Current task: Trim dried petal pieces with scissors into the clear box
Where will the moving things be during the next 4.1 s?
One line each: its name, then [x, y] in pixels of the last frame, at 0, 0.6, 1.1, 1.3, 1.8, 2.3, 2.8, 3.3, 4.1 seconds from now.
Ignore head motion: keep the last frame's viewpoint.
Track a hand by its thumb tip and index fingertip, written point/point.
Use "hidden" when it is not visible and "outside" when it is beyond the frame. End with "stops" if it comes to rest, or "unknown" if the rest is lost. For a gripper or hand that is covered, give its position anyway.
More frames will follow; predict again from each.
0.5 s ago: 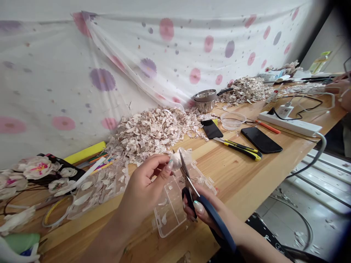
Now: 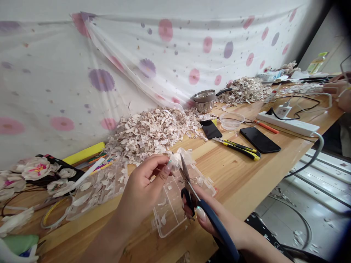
blue-handled scissors: [198, 200] [198, 200] [201, 200] [202, 199] [205, 200] [205, 200] [208, 200] [206, 201] [191, 203]
whitish dried petal piece: [175, 161] [176, 163] [175, 165] [174, 166] [174, 168] [173, 171] [174, 175] [148, 166] [98, 163]
left hand: [172, 165]/[172, 163] [173, 165]/[175, 165] [173, 165]/[176, 166] [172, 166]/[175, 167] [171, 168]/[173, 167] [172, 171]/[173, 169] [173, 175]/[173, 174] [146, 168]/[149, 167] [109, 167]/[107, 170]
right hand: [198, 215]/[186, 209] [197, 210]/[187, 208] [197, 213]/[193, 212] [198, 212]/[194, 211] [199, 213]/[200, 210] [201, 213]/[205, 212] [202, 213]/[210, 212] [200, 212]/[208, 212] [183, 215]/[200, 214]

